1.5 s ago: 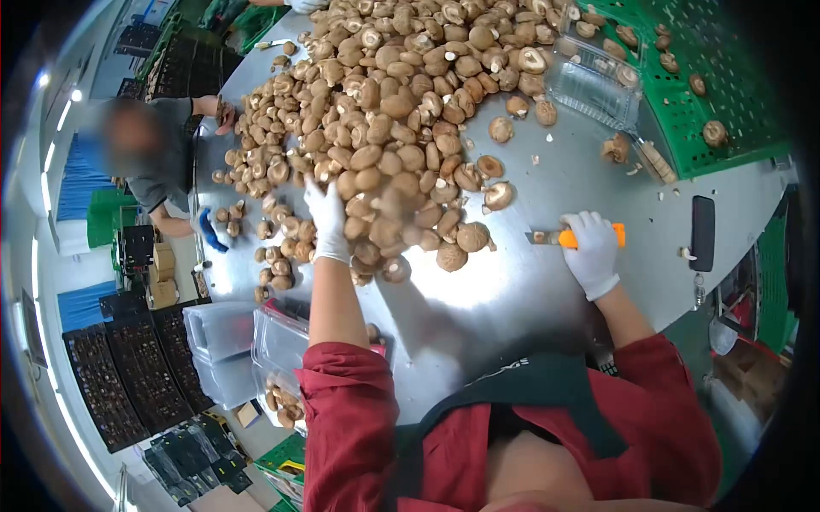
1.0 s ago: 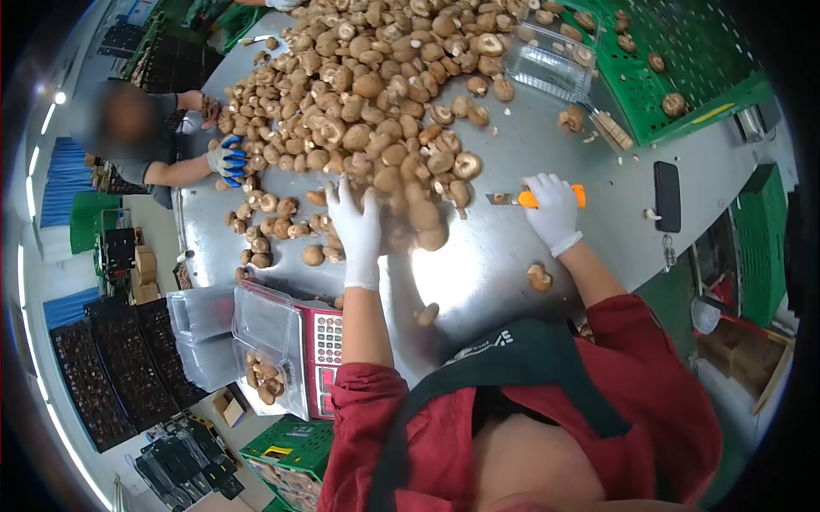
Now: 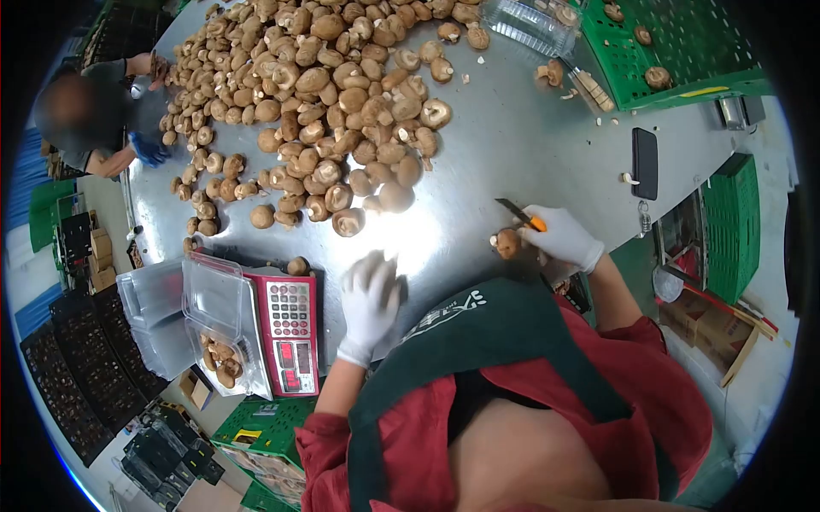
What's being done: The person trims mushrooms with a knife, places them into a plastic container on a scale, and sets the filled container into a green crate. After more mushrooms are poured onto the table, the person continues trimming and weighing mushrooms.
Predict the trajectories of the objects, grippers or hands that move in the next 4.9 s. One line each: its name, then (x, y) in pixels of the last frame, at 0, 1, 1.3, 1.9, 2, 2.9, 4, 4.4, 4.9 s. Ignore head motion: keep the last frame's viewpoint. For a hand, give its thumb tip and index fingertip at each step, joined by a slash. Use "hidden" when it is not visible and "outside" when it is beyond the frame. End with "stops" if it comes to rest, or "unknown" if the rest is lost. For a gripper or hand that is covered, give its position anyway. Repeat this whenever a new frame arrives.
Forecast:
orange utility knife: (533, 221) (482, 202) (456, 217) (609, 235) (605, 227) (476, 161) (476, 182) (444, 215) (435, 238)
dark brown mushroom: (507, 243) (459, 225) stops
mushroom with pale underside: (374, 266) (374, 229) (388, 231) hidden hidden hidden hidden hidden hidden
round brown mushroom: hidden hidden hidden hidden hidden (384, 196) (380, 220) (383, 235) (385, 260)
left hand: (394, 284)/(392, 258) (347, 251)/(370, 216) (394, 243)/(383, 213) (425, 170)/(417, 139) (426, 171)/(417, 141) (382, 212)/(375, 188) (359, 245)/(395, 202) (412, 247)/(382, 222) (404, 278)/(366, 253)
right hand: (523, 229)/(521, 228) (473, 207)/(472, 193) (435, 230)/(432, 202) (591, 248)/(588, 225) (588, 236)/(584, 217) (450, 176)/(450, 162) (445, 177)/(433, 183) (409, 226)/(402, 220) (403, 258)/(392, 246)

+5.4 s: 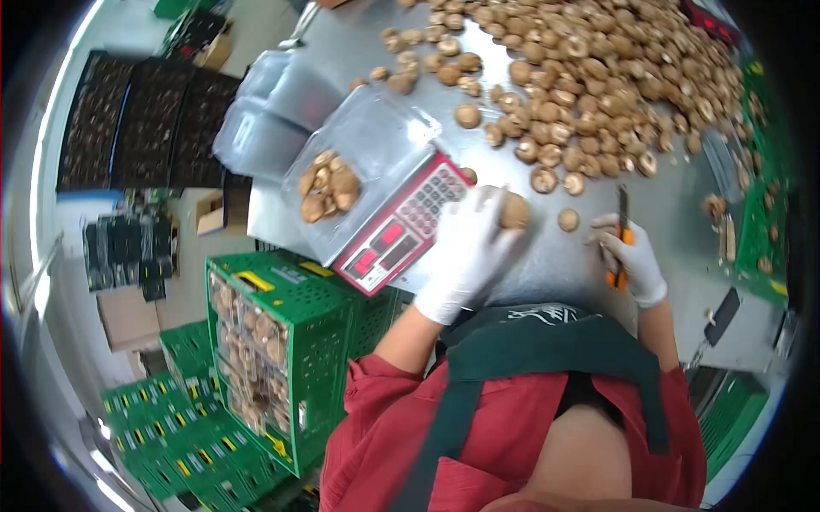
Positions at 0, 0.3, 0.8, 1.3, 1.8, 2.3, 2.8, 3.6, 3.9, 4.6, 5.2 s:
orange utility knife: (623, 239) (645, 238) (636, 244) (634, 238) (627, 241) (639, 191) (591, 48) (650, 140) (631, 177) (601, 208) (601, 230)
round brown mushroom: (512, 211) (288, 192) (309, 172) (324, 187) hidden hidden hidden hidden hidden hidden hidden
large tan mushroom: hidden hidden hidden hidden hidden hidden hidden (644, 102) (620, 139) (554, 195) (526, 210)
left hand: (514, 232)/(503, 193) (300, 200)/(274, 191) (315, 166)/(297, 149) (260, 208)/(248, 196) (326, 215)/(309, 196) (340, 158)/(325, 140) (319, 162)/(310, 141) (332, 140)/(314, 127) (541, 144)/(549, 98) (568, 224)/(559, 168) (531, 235)/(520, 174)
right hand: (602, 235)/(594, 226) (629, 223)/(623, 217) (621, 231)/(615, 224) (620, 226)/(613, 220) (612, 230)/(605, 224) (622, 188)/(617, 182) (579, 50)/(579, 32) (654, 107)/(634, 104) (634, 138)/(610, 149) (572, 205)/(576, 209) (572, 229)/(577, 216)

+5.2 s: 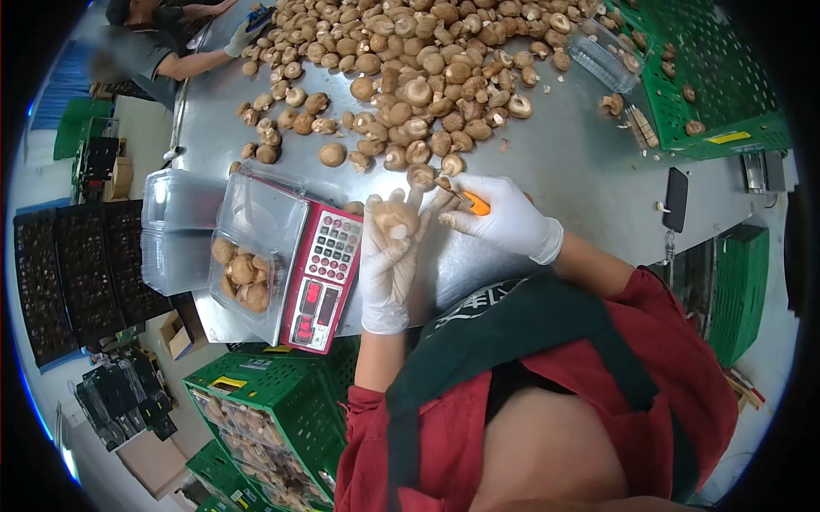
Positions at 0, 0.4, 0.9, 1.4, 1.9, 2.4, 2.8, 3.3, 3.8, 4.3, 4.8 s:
orange utility knife: (475, 202) (474, 196) (437, 207) (427, 214) (319, 250) (368, 218) (342, 271) (332, 209) (328, 194) (325, 205) (366, 230)
clear plastic clamshell with mushrooms: (252, 247) (252, 247) (252, 247) (257, 250) (259, 250) (252, 249) (252, 249) (253, 229) (250, 233) (251, 233) (272, 275)
large tan mushroom: (395, 223) (284, 256) (233, 277) (233, 277) hidden hidden hidden hidden hidden hidden hidden
left hand: (406, 245)/(375, 193) (301, 271)/(266, 243) (220, 299)/(202, 292) (222, 276)/(210, 277) (223, 273)/(216, 270) (188, 317)/(180, 309) (187, 283)/(183, 275) (213, 250)/(226, 243) (192, 267)/(204, 245) (251, 287)/(227, 261) (280, 334)/(247, 310)
right hand: (443, 218)/(446, 202) (448, 213)/(443, 205) (419, 224)/(413, 219) (412, 231)/(407, 226) (300, 268)/(310, 271) (349, 223)/(342, 228) (322, 279)/(315, 281) (299, 219)/(299, 205) (288, 189)/(292, 189) (292, 208)/(282, 193) (334, 231)/(309, 201)

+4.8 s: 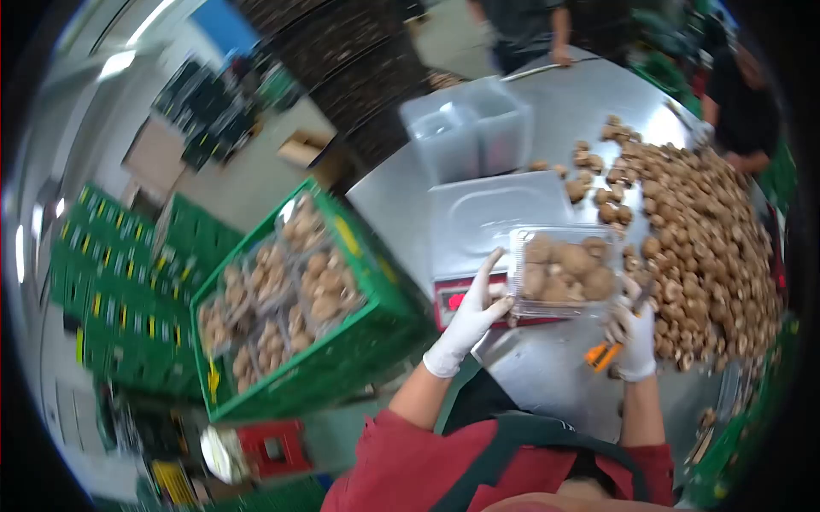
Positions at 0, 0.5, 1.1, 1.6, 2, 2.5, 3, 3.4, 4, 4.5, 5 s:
orange utility knife: (624, 328) (534, 358) (630, 376) (562, 385) (720, 352) (670, 377) (669, 387) (653, 402) (659, 390) (664, 385) (669, 383)
clear plastic clamshell with mushrooms: (564, 271) (339, 323) (260, 309) hidden hidden hidden hidden hidden hidden hidden hidden
empty clear plastic clamshell: hidden hidden hidden hidden hidden (453, 127) outside (532, 206) (526, 214) (521, 221) (521, 221)
left hand: (512, 298)/(496, 250) (297, 340)/(306, 322) (273, 310)/(248, 296) (471, 160)/(466, 135) (460, 134)/(447, 131) (456, 137)/(450, 133) outside (537, 206)/(532, 206) (552, 169)/(553, 148) (609, 222)/(621, 200) (585, 134)/(577, 125)
right hand: (616, 306)/(617, 273) (505, 351)/(496, 316) (616, 355)/(613, 331) (500, 502)/(478, 478) (691, 350)/(680, 313) (664, 381)/(671, 364) (663, 387)/(669, 375) (649, 402)/(657, 388) (654, 388)/(657, 382) (659, 381)/(659, 382) (663, 377)/(658, 383)

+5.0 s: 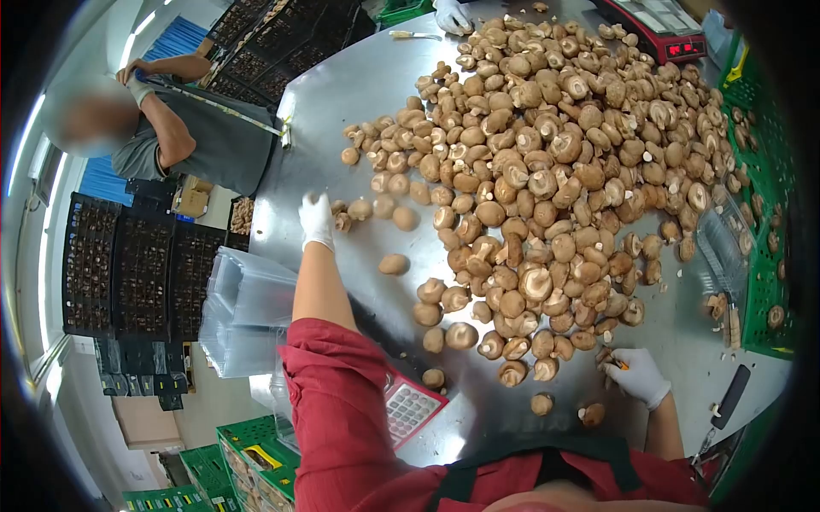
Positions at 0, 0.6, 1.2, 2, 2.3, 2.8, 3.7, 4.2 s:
orange utility knife: (620, 364) (622, 361) (630, 379) (636, 371) (637, 365) (651, 315) (650, 391) (610, 428)
large brown mushroom: hidden hidden hidden hidden hidden hidden (627, 357) (585, 411)
left hand: (328, 193)/(318, 189) (421, 141)/(425, 125) (541, 188)/(514, 145) (437, 277)/(425, 269) (485, 300)/(474, 286) (536, 338)/(523, 309) (534, 399)/(546, 369) (569, 408)/(586, 406)
right hand: (605, 367)/(605, 373) (606, 365)/(604, 370) (616, 375)/(610, 373) (627, 349)/(627, 329) (625, 350)/(628, 331) (633, 315)/(647, 274) (633, 376)/(632, 361) (588, 429)/(606, 405)

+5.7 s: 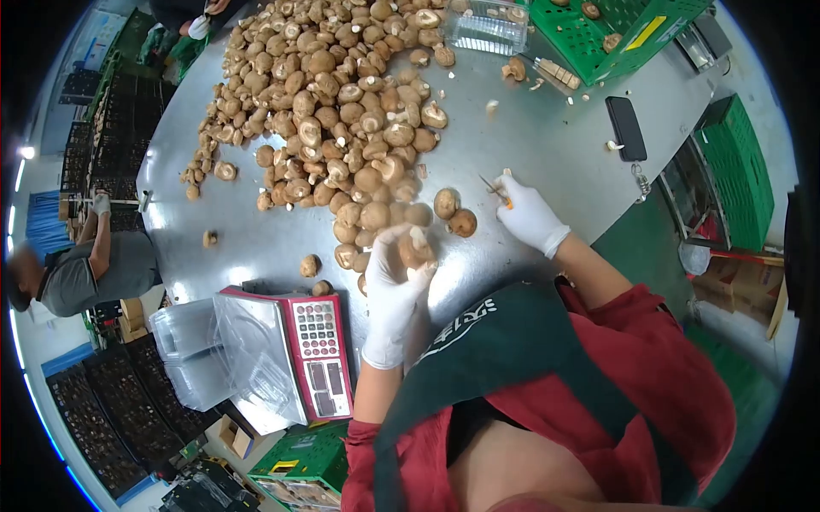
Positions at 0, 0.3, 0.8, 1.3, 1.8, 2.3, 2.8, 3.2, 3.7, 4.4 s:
orange utility knife: (504, 198) (475, 242) (485, 240) (621, 237) (510, 143) (466, 113) (490, 146) (495, 158) (473, 172) (487, 159)
large brown mushroom: (415, 248) (430, 242) (449, 232) (601, 255) hidden hidden hidden hidden hidden hidden
pale tan mushroom: hidden hidden hidden hidden hidden (425, 124) (449, 123) stops
left hand: (438, 263)/(410, 226) (456, 265)/(411, 215) (451, 258)/(412, 208) (386, 151)/(379, 125) (435, 184)/(432, 151) (492, 214)/(491, 173) (439, 186)/(431, 158) (434, 191)/(440, 161) (431, 185)/(424, 170) (439, 187)/(417, 158)
right hand: (490, 204)/(485, 184) (444, 221)/(443, 232) (454, 218)/(445, 225) (608, 241)/(611, 246) (500, 150)/(491, 129) (427, 107)/(430, 112) (461, 142)/(458, 144) (464, 155)/(459, 153) (451, 179)/(444, 156) (456, 162)/(449, 155)

